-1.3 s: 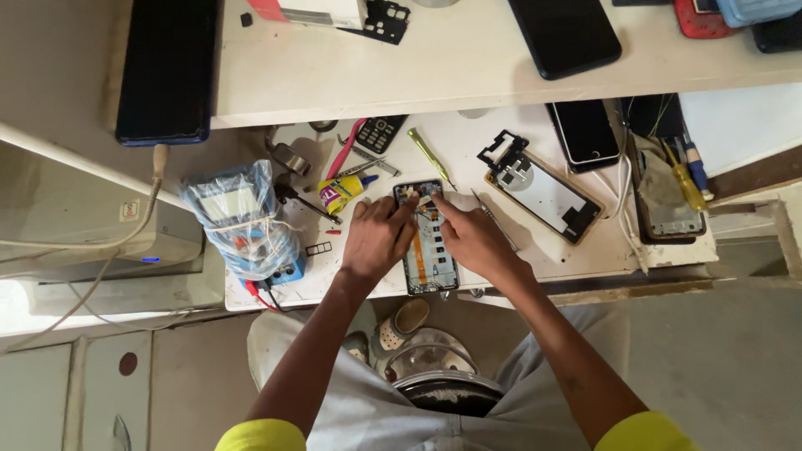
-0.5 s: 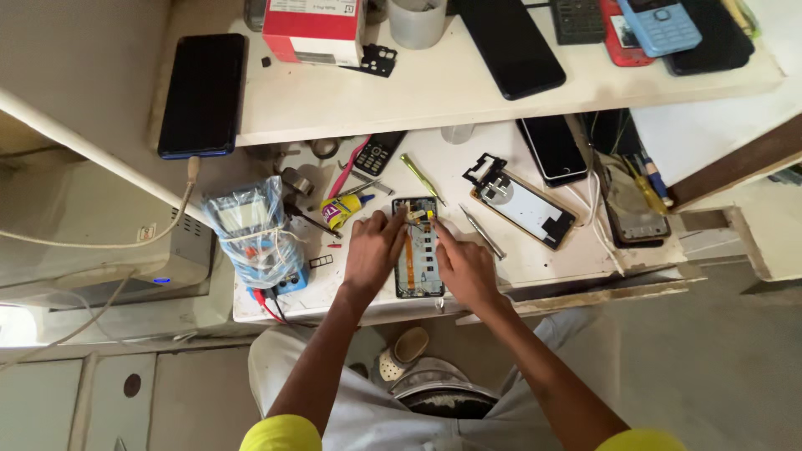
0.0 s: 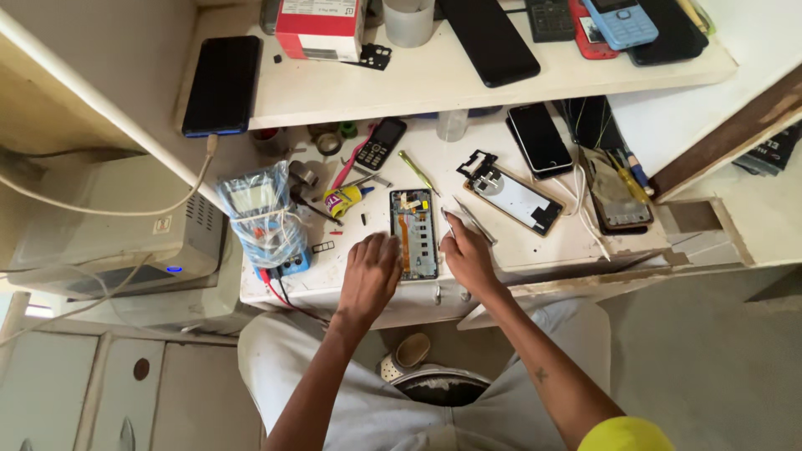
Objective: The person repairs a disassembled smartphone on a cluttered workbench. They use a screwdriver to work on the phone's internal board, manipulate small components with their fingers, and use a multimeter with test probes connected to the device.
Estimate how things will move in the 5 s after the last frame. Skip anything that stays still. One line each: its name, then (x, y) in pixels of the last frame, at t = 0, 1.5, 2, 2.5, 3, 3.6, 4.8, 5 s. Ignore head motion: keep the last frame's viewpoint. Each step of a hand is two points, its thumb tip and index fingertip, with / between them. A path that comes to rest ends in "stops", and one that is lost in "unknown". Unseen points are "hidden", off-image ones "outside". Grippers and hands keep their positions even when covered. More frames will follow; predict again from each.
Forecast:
silver precision screwdriver: (476, 222) (476, 222) (476, 222) (476, 222) (476, 222) (490, 208) (492, 198) (481, 202)
left hand: (399, 261)/(394, 238) (404, 251)/(391, 224) (408, 259)/(402, 224) (408, 258)/(401, 225) (408, 256)/(402, 223) (406, 258)/(404, 220) (424, 247)/(424, 212) (422, 248)/(423, 214)
right hand: (447, 235)/(442, 210) (453, 226)/(460, 223) (455, 232)/(462, 227) (457, 234)/(464, 228) (484, 235)/(484, 225) (509, 245)/(514, 233) (503, 232)/(508, 226) (485, 229)/(480, 216)

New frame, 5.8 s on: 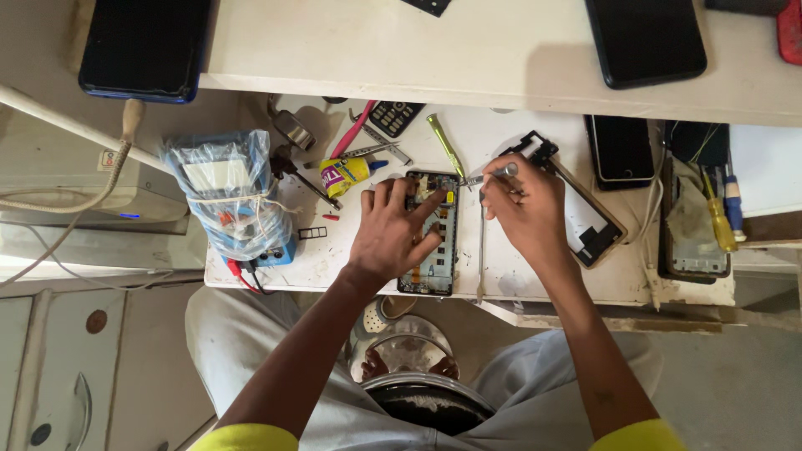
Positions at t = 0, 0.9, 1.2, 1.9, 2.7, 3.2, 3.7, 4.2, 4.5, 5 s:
silver precision screwdriver: (489, 175) (500, 170) (497, 169) (484, 172) (463, 174) (462, 172) (470, 169) (464, 192) (460, 205) (455, 225)
left hand: (437, 234)/(443, 189) (435, 232)/(440, 190) (436, 233)/(442, 190) (436, 233)/(442, 191) (435, 232)/(442, 190) (436, 232)/(445, 188) (434, 231)/(438, 183) (425, 221)/(431, 178) stops
right hand: (488, 181)/(485, 176) (511, 168)/(505, 167) (505, 168)/(497, 169) (480, 177)/(482, 171) (460, 155)/(472, 155) (459, 179)/(466, 160) (464, 162)/(480, 153) (472, 181)/(469, 185) (457, 232)/(449, 200) (456, 267)/(455, 235)

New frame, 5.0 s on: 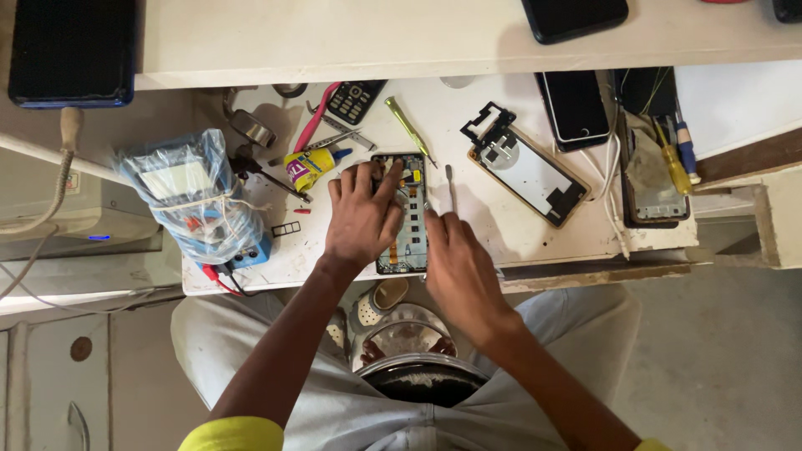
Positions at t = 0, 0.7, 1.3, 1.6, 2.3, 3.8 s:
silver precision screwdriver: (427, 204) (414, 263) (461, 236) (447, 172) (444, 171) (427, 149)
left hand: (397, 208)/(396, 161) (395, 209)/(384, 167) (404, 211)/(406, 173) (410, 214)/(409, 174) stops
right hand: (436, 246)/(431, 215) (426, 309)/(419, 273) (467, 250)/(466, 233) (456, 182)/(459, 171) (447, 177)/(449, 169) (434, 142)/(453, 149)

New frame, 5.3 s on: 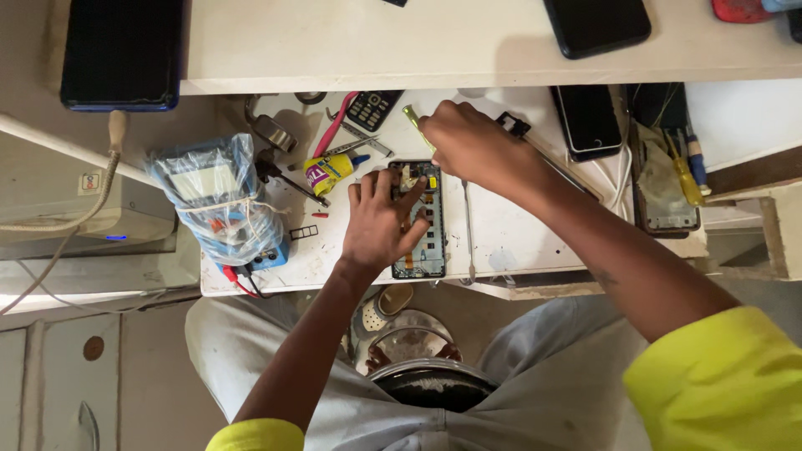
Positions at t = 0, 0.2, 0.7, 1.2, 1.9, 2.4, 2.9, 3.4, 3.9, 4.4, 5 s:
silver precision screwdriver: hidden hidden hidden hidden (475, 155) (485, 200) (482, 195) stops
left hand: (424, 220)/(424, 182) (422, 219)/(423, 181) (423, 219)/(424, 181) (422, 218)/(423, 180) (423, 224)/(422, 182) (417, 222)/(408, 175) (400, 212)/(395, 189) (405, 215)/(401, 188) (399, 209)/(396, 185) (419, 223)/(418, 185) (427, 228)/(424, 187)
right hand: (439, 160)/(425, 129) (428, 153)/(446, 143) (428, 149)/(446, 142) (430, 141)/(456, 142) (483, 156)/(481, 155) (495, 225)/(491, 198) (492, 224)/(489, 199) stops

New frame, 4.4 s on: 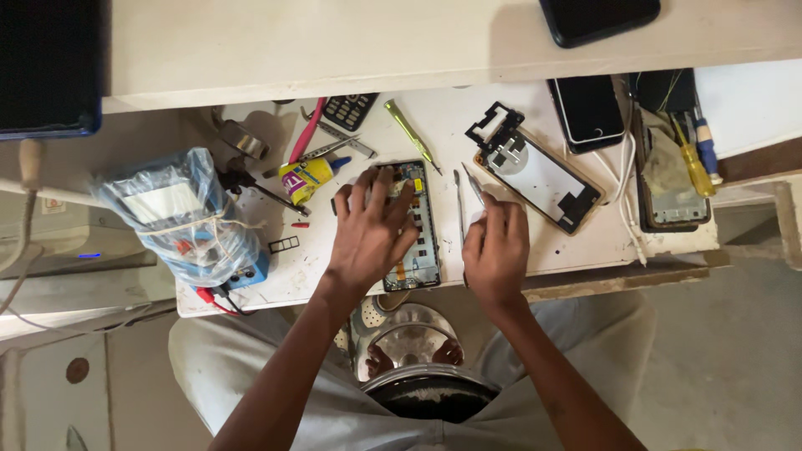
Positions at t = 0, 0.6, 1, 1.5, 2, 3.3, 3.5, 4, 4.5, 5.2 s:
silver precision screwdriver: (476, 188) (475, 187) (475, 186) (475, 187) (474, 186) (478, 184) (478, 183) (478, 182) (476, 193) (416, 170)
left hand: (412, 222)/(408, 182) (420, 227)/(415, 184) (408, 219)/(393, 170) (392, 206)/(373, 161) (364, 192)/(354, 156) (387, 237)/(380, 204) (391, 236)/(383, 193) (393, 235)/(390, 186) (396, 228)/(393, 180) (407, 225)/(400, 180)
right hand: (485, 219)/(484, 194) (486, 217)/(484, 193) (486, 216)/(485, 194) (487, 217)/(484, 194) (485, 216)/(484, 194) (488, 215)/(487, 191) (487, 214)/(487, 191) (485, 211)/(485, 188) (476, 197)/(476, 185) (412, 170)/(412, 165)

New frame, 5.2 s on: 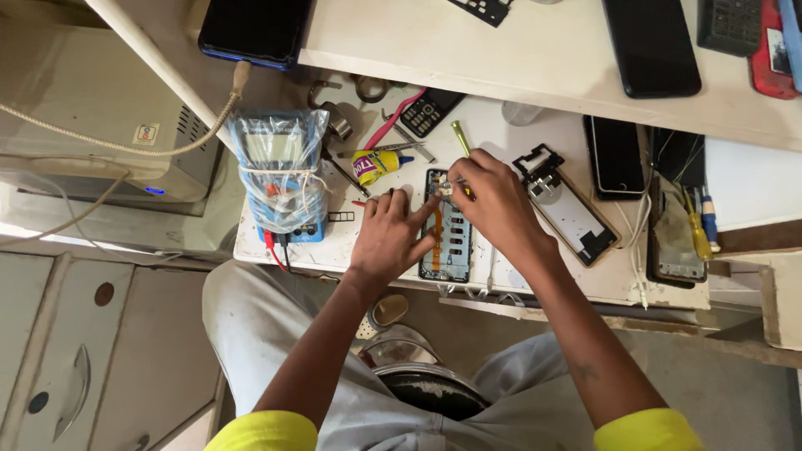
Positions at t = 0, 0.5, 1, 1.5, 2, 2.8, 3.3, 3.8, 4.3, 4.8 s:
silver precision screwdriver: (459, 185) (456, 182) (456, 181) (454, 179) (436, 177) hidden hidden hidden hidden hidden
right hand: (455, 185)/(456, 180) (454, 182)/(453, 176) (452, 182)/(452, 175) (452, 180)/(453, 174) (439, 177)/(438, 175) (438, 166)/(445, 168) (429, 166)/(425, 158) (443, 172)/(435, 167) (441, 169)/(434, 161) (417, 153)/(412, 144)

